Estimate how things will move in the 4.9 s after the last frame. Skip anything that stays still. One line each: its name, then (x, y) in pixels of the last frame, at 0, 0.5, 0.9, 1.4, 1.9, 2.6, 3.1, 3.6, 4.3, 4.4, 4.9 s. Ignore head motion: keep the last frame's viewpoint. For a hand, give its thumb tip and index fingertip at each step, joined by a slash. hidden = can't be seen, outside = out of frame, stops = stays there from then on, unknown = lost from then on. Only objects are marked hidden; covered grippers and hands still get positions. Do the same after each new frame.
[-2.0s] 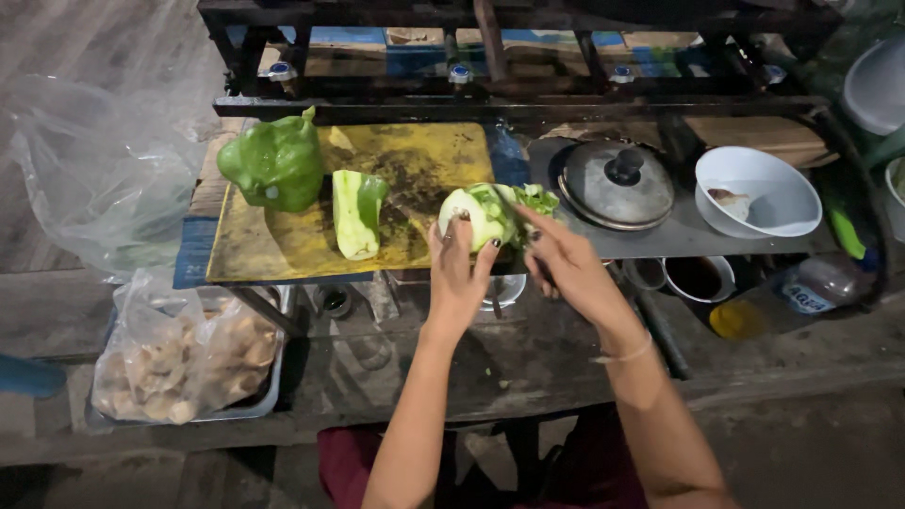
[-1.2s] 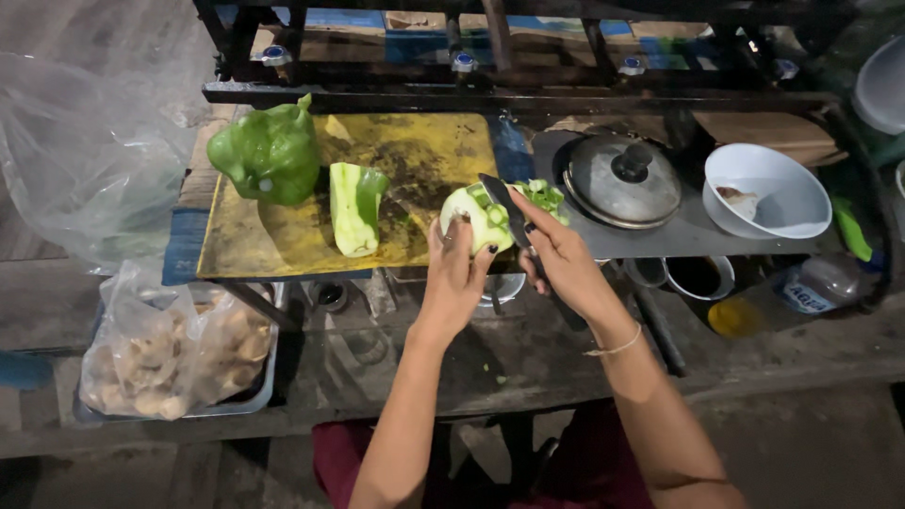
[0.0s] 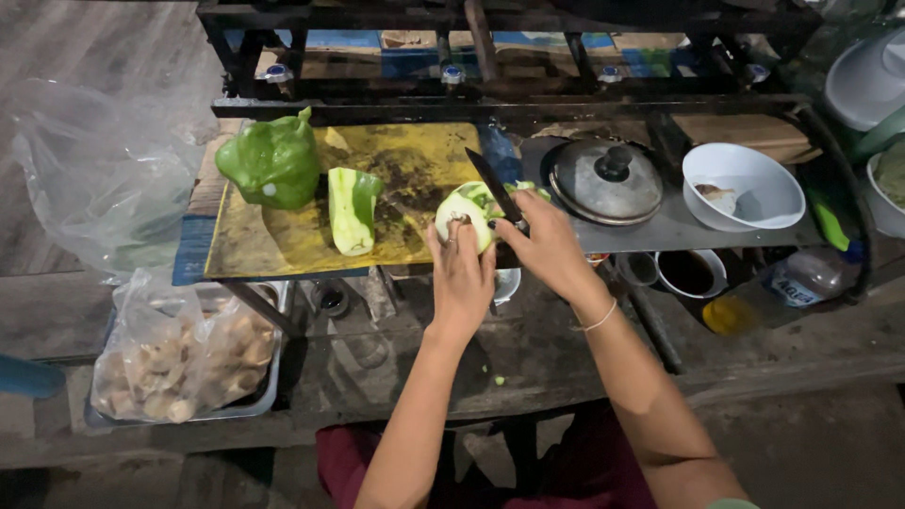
dark-bladed kitchen knife: (499, 194) (540, 180) (526, 176) (487, 227) (489, 224) (491, 221) (477, 227) (470, 205) (484, 220) (484, 221) (526, 171)
left hand: (491, 246)/(479, 233) (476, 231)/(456, 212) (478, 230)/(459, 208) (477, 232)/(464, 208) (474, 240)/(462, 216) (472, 233)/(453, 207) (470, 233)/(459, 206) (476, 233)/(468, 211) (478, 230)/(469, 215) stops
right hand: (498, 223)/(504, 202) (534, 200)/(550, 191) (537, 228)/(529, 186) (518, 254)/(497, 220) (533, 216)/(519, 181) (525, 248)/(503, 213) (511, 257)/(490, 223) (493, 236)/(482, 199) (509, 253)/(496, 221) (507, 250)/(496, 216) (533, 200)/(528, 173)

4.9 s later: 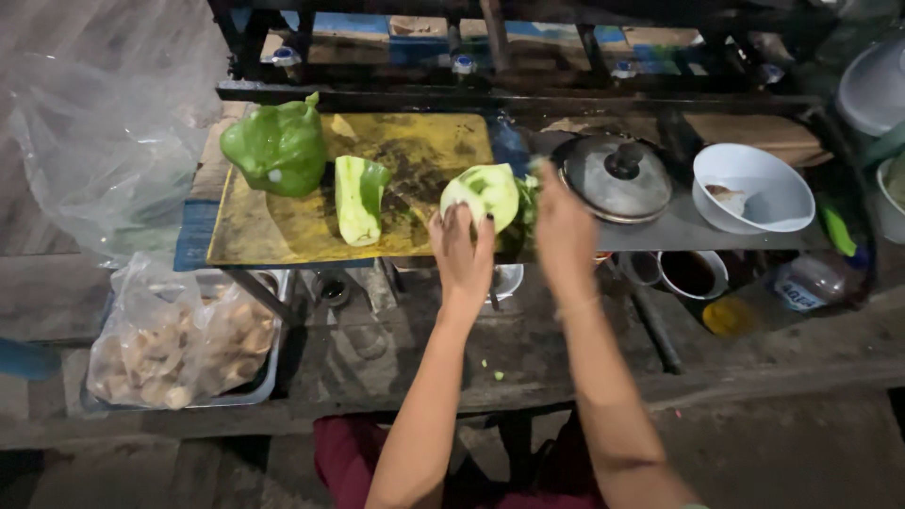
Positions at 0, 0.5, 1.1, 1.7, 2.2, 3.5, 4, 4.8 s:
dark-bladed kitchen knife: (537, 165) (545, 173) (489, 207) (491, 181) (529, 195) (512, 201) (519, 183) (578, 173)
left hand: (486, 220)/(478, 213) (484, 206)/(471, 194) (482, 215)/(472, 195) (493, 219)/(486, 201) (491, 219)/(483, 202) (488, 211)/(487, 207) (480, 210)/(478, 208) (491, 213)/(488, 202)
right hand: (543, 195)/(539, 167) (562, 219)/(540, 182) (518, 245)/(502, 210) (510, 222)/(507, 183) (545, 222)/(538, 186) (532, 227)/(518, 189) (526, 212)/(525, 171) (558, 197)/(568, 188)

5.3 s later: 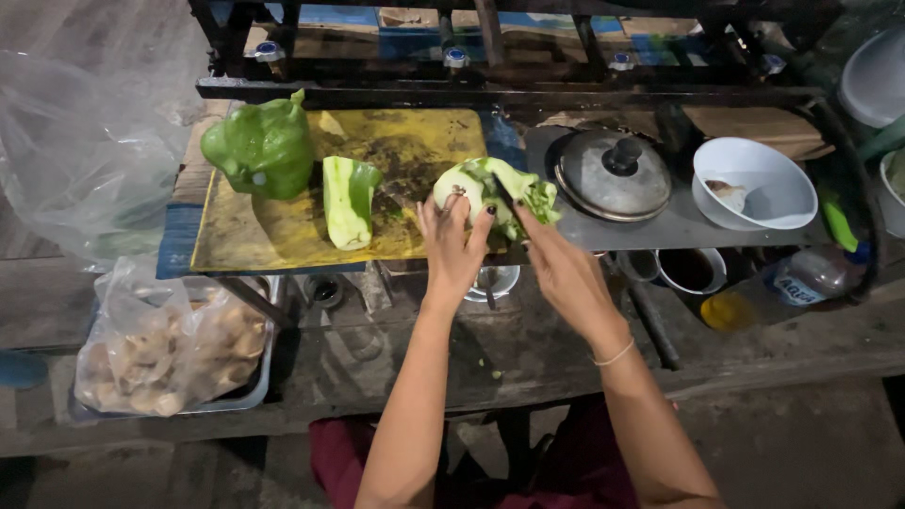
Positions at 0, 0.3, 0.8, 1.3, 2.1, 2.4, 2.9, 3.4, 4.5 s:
peeled pale green pepper with stem end: (474, 191) (476, 186) (477, 189) (478, 198) (475, 194) (476, 196) (477, 208) (449, 194) (466, 205)
dark-bladed kitchen knife: (511, 201) (492, 216) (489, 208) (531, 165) (554, 182) (559, 209) (530, 208) (501, 207) (515, 267)
left hand: (487, 213)/(474, 213) (484, 220)/(472, 207) (486, 213)/(479, 202) (486, 222)/(477, 214) (484, 220)/(470, 226) (490, 232)/(477, 226) (497, 269)/(481, 230) (448, 197)/(422, 163) (468, 211)/(458, 168)
right hand: (531, 247)/(522, 202) (531, 260)/(508, 220) (519, 242)/(505, 206) (540, 198)/(538, 170) (550, 212)/(552, 173) (550, 215)/(549, 187) (497, 230)/(516, 189) (505, 241)/(507, 204) (528, 310)/(533, 281)

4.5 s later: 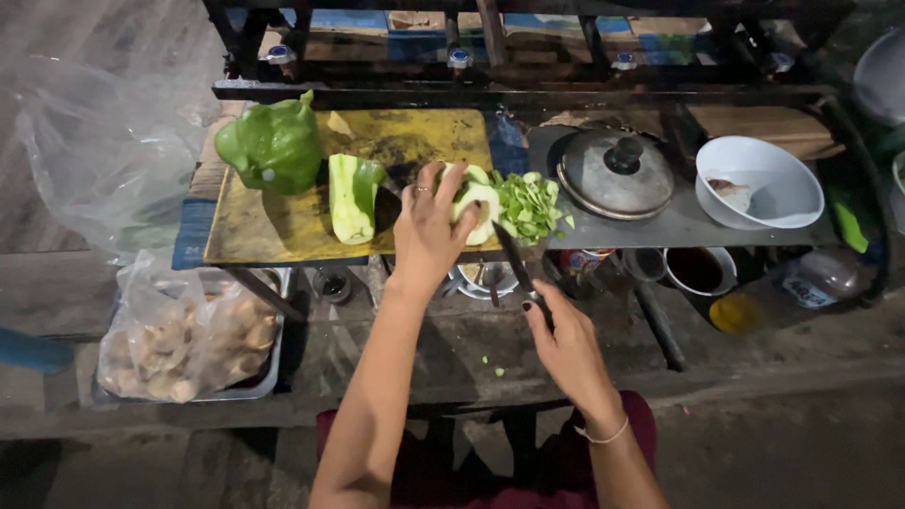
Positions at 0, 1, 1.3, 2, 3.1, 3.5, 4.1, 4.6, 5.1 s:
peeled pale green pepper with stem end: (468, 202) (470, 192) (470, 199) (463, 179) (477, 184) (487, 185) (443, 169) (448, 168) (460, 163)
dark-bladed kitchen knife: (516, 263) (501, 224) (498, 232) (497, 180) (592, 177) (633, 175) (462, 181) (478, 170) (480, 170)
left hand: (470, 208)/(460, 167) (472, 170)/(462, 158) (468, 173)/(455, 157) (466, 140)/(462, 144) (495, 145)/(482, 156) (504, 138)/(479, 158) (427, 118)/(426, 121) (426, 119)/(433, 137) (435, 109)/(445, 138)
right hand: (528, 305)/(534, 277) (519, 255)/(519, 243) (514, 247)/(512, 235) (516, 179)/(514, 183) (568, 178)/(565, 165) (672, 247)/(653, 184) (494, 237)/(482, 193) (510, 228)/(498, 184) (509, 229)/(501, 183)

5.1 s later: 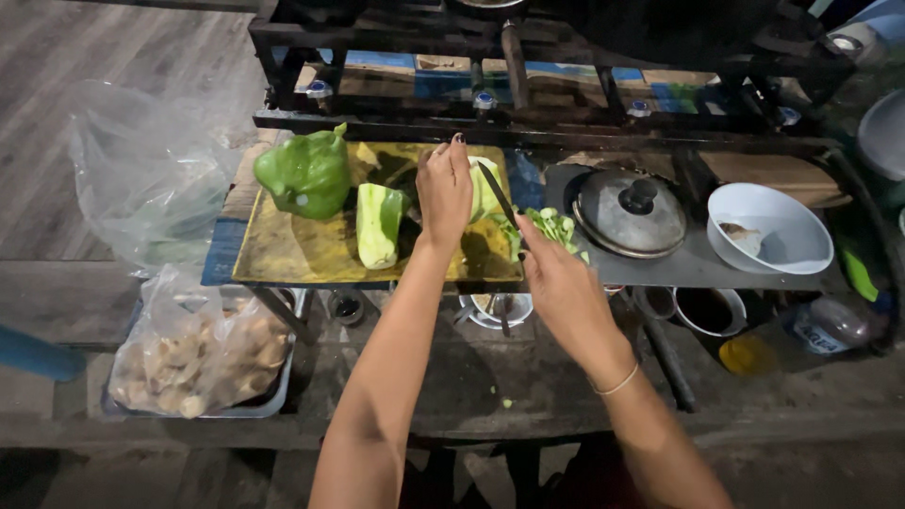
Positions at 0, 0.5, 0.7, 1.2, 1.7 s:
left hand: (459, 138)/(465, 165) (447, 137)/(455, 149) (447, 139)/(453, 148) (458, 141)/(457, 151) (485, 153)/(477, 155)
right hand: (525, 257)/(520, 212) (505, 238)/(517, 214) (503, 229)/(516, 212) (505, 215)/(525, 213) (491, 218)/(505, 214)

